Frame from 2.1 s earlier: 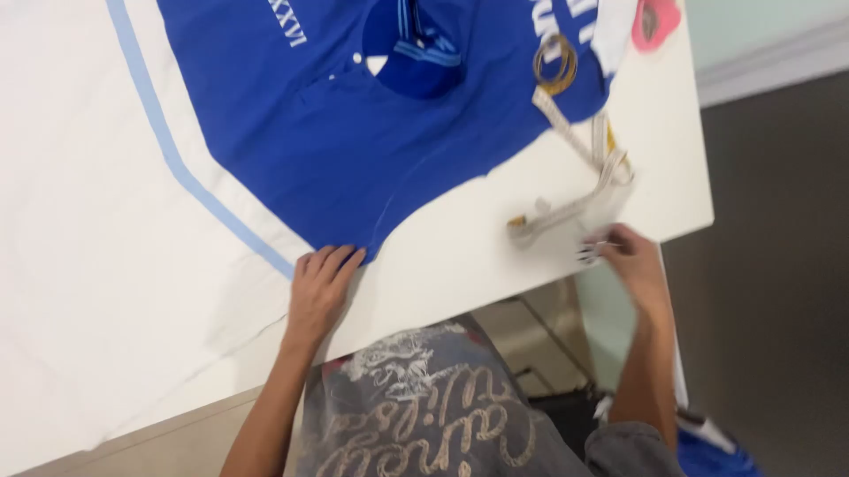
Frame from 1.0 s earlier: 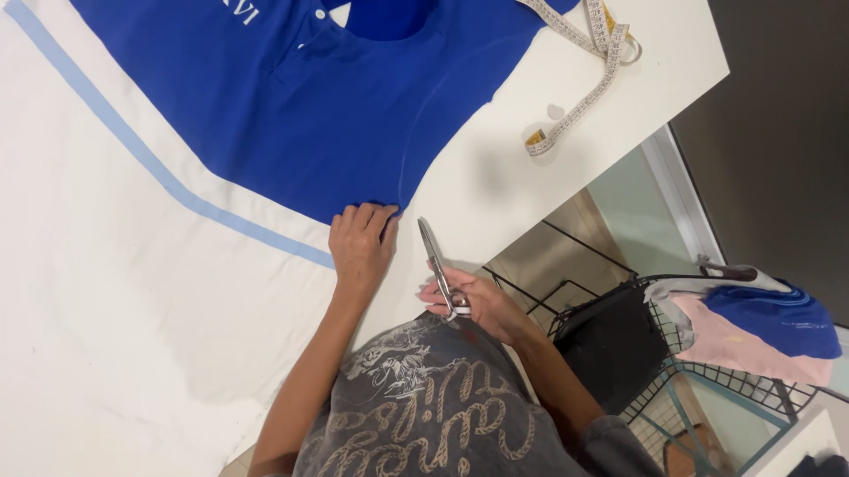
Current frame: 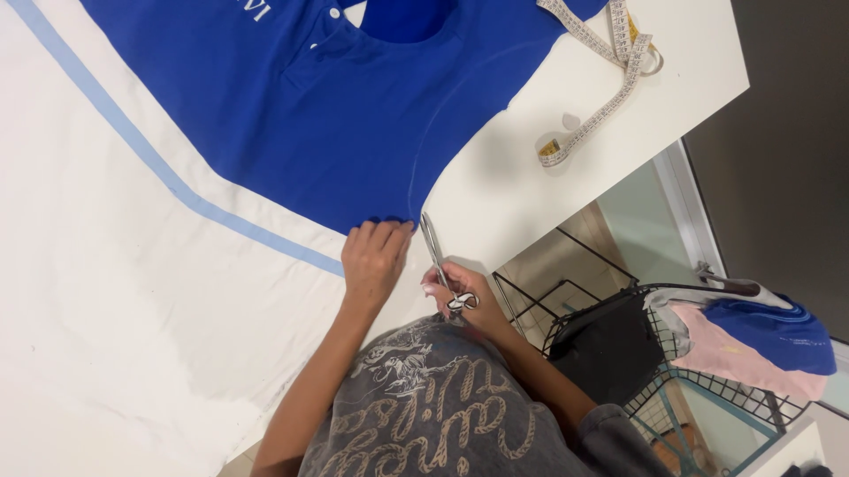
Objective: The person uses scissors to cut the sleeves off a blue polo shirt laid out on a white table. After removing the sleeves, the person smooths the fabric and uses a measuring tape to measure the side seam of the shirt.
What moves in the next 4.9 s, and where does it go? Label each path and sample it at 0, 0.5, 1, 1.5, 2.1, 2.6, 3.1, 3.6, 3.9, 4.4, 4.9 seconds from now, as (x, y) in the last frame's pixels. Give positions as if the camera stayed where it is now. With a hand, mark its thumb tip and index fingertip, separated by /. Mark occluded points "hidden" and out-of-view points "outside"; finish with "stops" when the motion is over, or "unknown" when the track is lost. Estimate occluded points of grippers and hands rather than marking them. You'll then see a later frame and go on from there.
large silver fabric scissors: (440, 269) (438, 264) (442, 266) (445, 267) (445, 266) (449, 268) (444, 259) (439, 255) (436, 251) (427, 249) (422, 244)
blue and white polo shirt: (292, 113) (289, 117) (287, 117) (287, 115) (287, 118) (287, 116) (287, 115) (287, 115) (286, 116) (276, 97) (276, 97)
left hand: (411, 228)/(410, 228) (410, 231)/(414, 232) (409, 231)/(414, 233) (410, 232)/(416, 233) (411, 233)/(416, 233) (411, 232)/(417, 232) (411, 232)/(417, 232) (411, 233)/(417, 234) (412, 239)/(417, 237) (406, 260)/(414, 235) (403, 263)/(414, 238)
right hand: (425, 287)/(425, 281) (419, 285)/(426, 275) (421, 283)/(430, 281) (423, 286)/(432, 283) (424, 284)/(434, 281) (430, 288)/(441, 284) (425, 278)/(434, 276) (421, 277)/(431, 277) (416, 271)/(425, 275) (410, 264)/(415, 273) (404, 257)/(410, 273)

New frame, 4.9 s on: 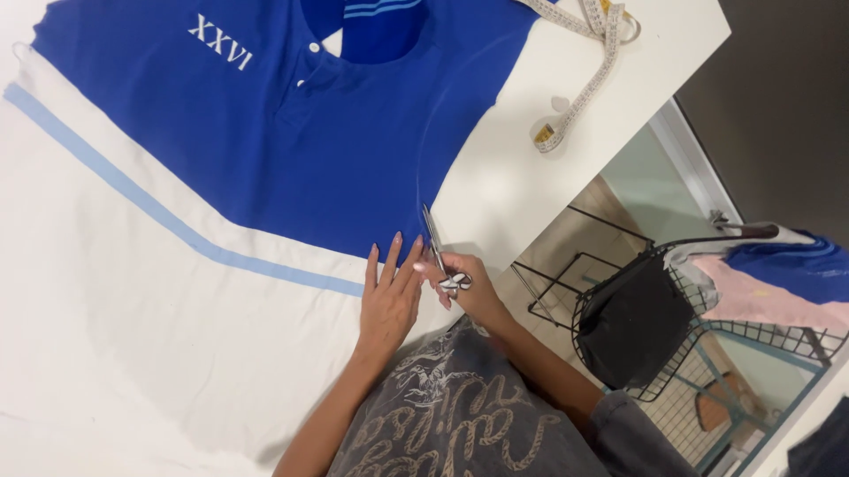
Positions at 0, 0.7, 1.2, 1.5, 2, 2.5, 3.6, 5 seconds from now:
large silver fabric scissors: (438, 253) (436, 244) (431, 236) (428, 235) (426, 219) (426, 208) (421, 195) (421, 160)
left hand: (422, 275)/(429, 249) (446, 272)/(444, 227) (442, 275)/(439, 230) (445, 272)/(440, 228) (447, 273)/(431, 245) (446, 271)/(430, 247) (444, 272)/(434, 240) (440, 274)/(435, 239)
right hand: (422, 269)/(431, 283) (415, 264)/(428, 281) (405, 256)/(421, 275) (410, 249)/(419, 262) (403, 228)/(409, 244) (401, 214)/(407, 234) (394, 199)/(400, 220) (396, 153)/(394, 174)

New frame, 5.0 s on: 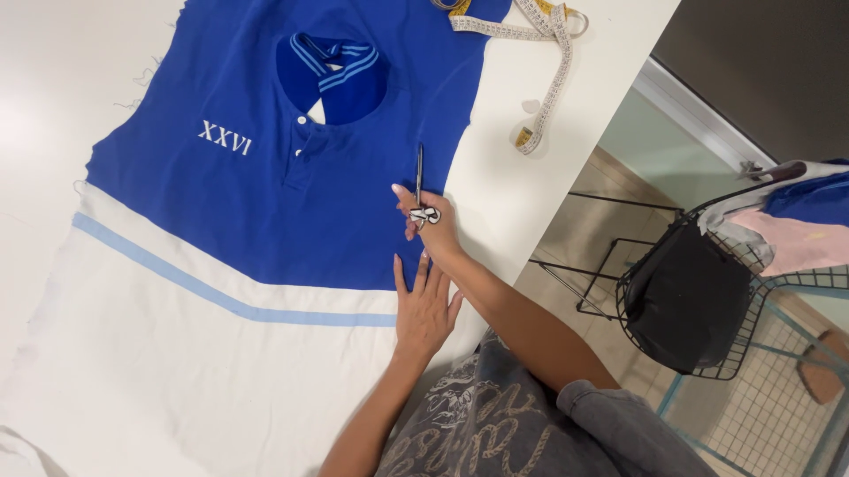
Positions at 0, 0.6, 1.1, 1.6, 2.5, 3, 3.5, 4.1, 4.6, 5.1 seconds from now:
large silver fabric scissors: (419, 188) (421, 174) (422, 162) (427, 149) (430, 142) (543, 46) outside (435, 2) outside outside
blue and white polo shirt: (288, 209) (288, 209) (288, 209) (288, 209) (288, 209) (288, 209) (288, 209) (288, 209) (314, 168) (327, 215)
white and yellow measuring tape: (550, 40) (550, 40) (550, 40) (550, 40) (550, 40) (527, 25) outside outside outside outside
left hand: (464, 289)/(452, 257) (466, 288)/(451, 254) (466, 289)/(450, 252) (465, 289)/(449, 250) (463, 288)/(449, 250) (325, 253)/(301, 225) (297, 155)/(262, 128) (247, 84)/(208, 61) (117, 161)/(54, 166) (192, 299)/(136, 319)
right hand: (395, 188)/(399, 207) (396, 171)/(399, 192) (397, 157)/(399, 177) (401, 141)/(402, 163) (405, 135)/(405, 156) (516, 67)/(561, 9) outside (426, 30)/outside outside outside

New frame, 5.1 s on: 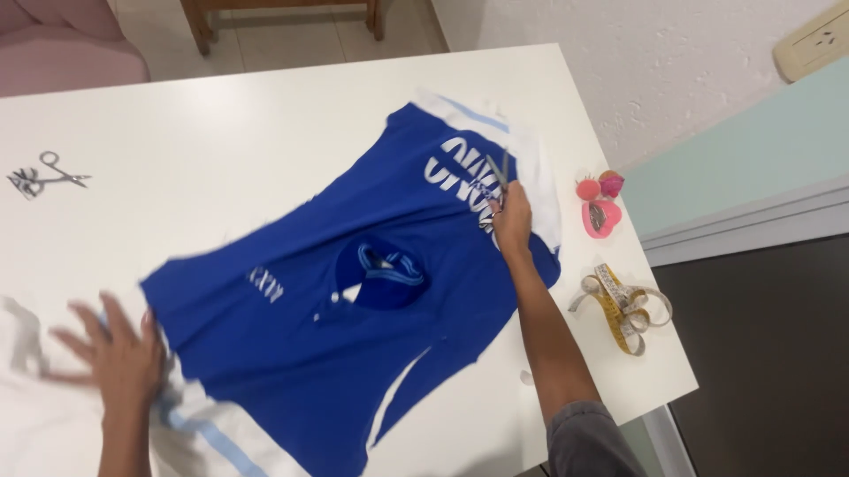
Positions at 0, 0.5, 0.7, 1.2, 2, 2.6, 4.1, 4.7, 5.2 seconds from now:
large silver fabric scissors: (501, 192) (347, 154) (363, 174) (333, 418) (420, 452) (439, 433) (485, 350) (522, 359) (507, 330)
blue and white polo shirt: (318, 325) (299, 349) (302, 347) (286, 302) (322, 340) (321, 371) (294, 365) (294, 385) (295, 380)
left hand: (149, 316)/(101, 295) (144, 403)/(74, 403) (177, 439)/(155, 394) (196, 319)/(171, 292) outside (288, 346)/(282, 331) (442, 283)/(449, 256) (446, 365)/(471, 309) (474, 304)/(472, 298)
right hand: (493, 199)/(505, 196) (330, 171)/(344, 162) (342, 195)/(352, 174) (329, 420)/(321, 387) (424, 453)/(417, 440) (429, 422)/(434, 405) (451, 365)/(479, 362) (486, 363)/(504, 364) (484, 326)/(492, 322)

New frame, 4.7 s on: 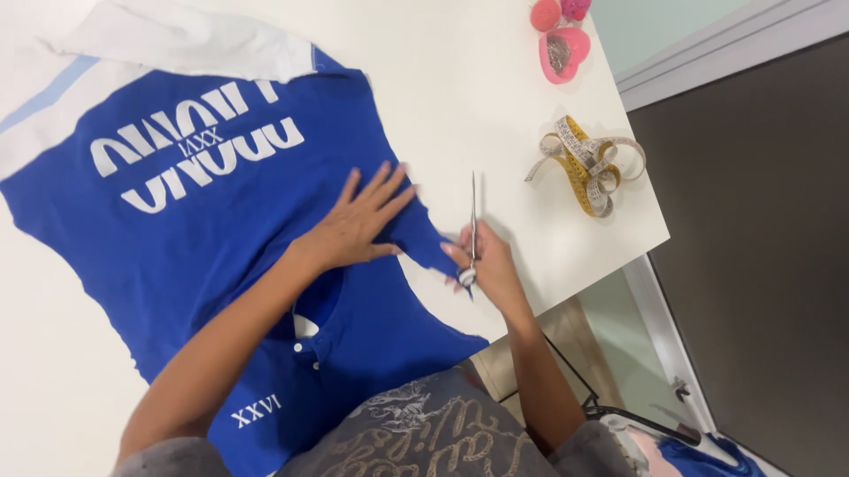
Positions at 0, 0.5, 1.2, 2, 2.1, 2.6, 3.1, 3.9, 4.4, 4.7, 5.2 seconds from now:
large silver fabric scissors: (472, 238) (452, 211) (403, 253) (402, 256) (410, 248) (511, 176) (507, 182) stops
blue and white polo shirt: (272, 285) (272, 279) (278, 277) (279, 265) (280, 263) (275, 256) (272, 257) (275, 260) (272, 257) stops
left hand: (397, 255)/(415, 193) (417, 186)/(416, 179) (380, 139)/(399, 133) (367, 126)/(367, 120) (368, 118)/(367, 109) (388, 136)/(383, 100) (392, 147)/(395, 125) (397, 192)/(404, 185) (396, 190)/(402, 180) (393, 184)/(403, 174) (380, 161)/(387, 157)
right hand: (434, 250)/(455, 246) (427, 211)/(436, 205) (406, 252)/(399, 246) (400, 252)/(398, 249) (405, 248)/(404, 246) (509, 206)/(515, 160) (470, 206)/(476, 179) (402, 200)/(416, 196) (413, 198)/(420, 196) (411, 196)/(419, 194) (396, 194)/(411, 192)

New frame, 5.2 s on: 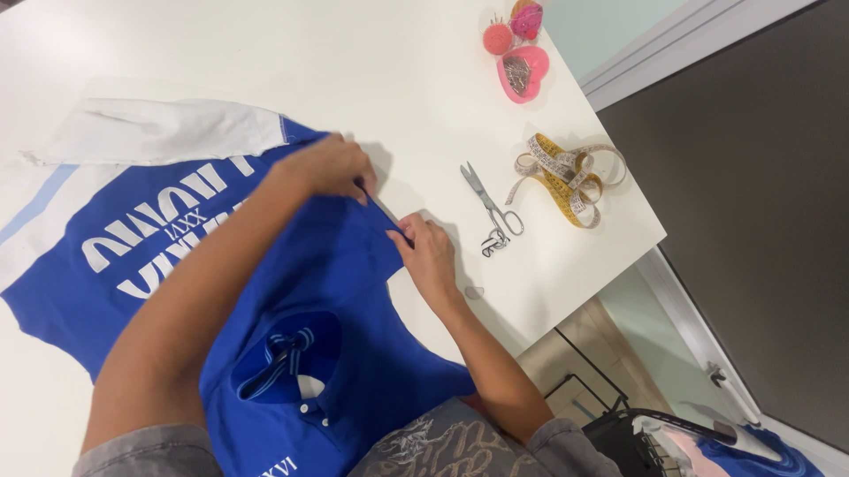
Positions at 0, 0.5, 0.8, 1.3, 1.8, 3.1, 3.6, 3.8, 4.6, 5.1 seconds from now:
large silver fabric scissors: (490, 208) (490, 208) (490, 208) (490, 208) (490, 208) (490, 208) (490, 208) (490, 208) (501, 212) (425, 330)
left hand: (366, 204)/(372, 199) (304, 99)/(311, 113) (337, 138)/(331, 131) (331, 134)/(343, 113) (350, 163)/(349, 159) (342, 143)/(334, 133) (348, 151)/(337, 128) (364, 194)/(343, 146) (416, 381)/(412, 343) (413, 373)/(402, 336)
right hand: (387, 234)/(401, 230) (393, 233)/(405, 232) (391, 236)/(405, 230) (389, 246)/(366, 228) (393, 283)/(385, 257) (392, 295)/(382, 263) (391, 296)/(380, 263) (388, 299)/(378, 265) (506, 223)/(516, 217) (437, 346)/(419, 331)

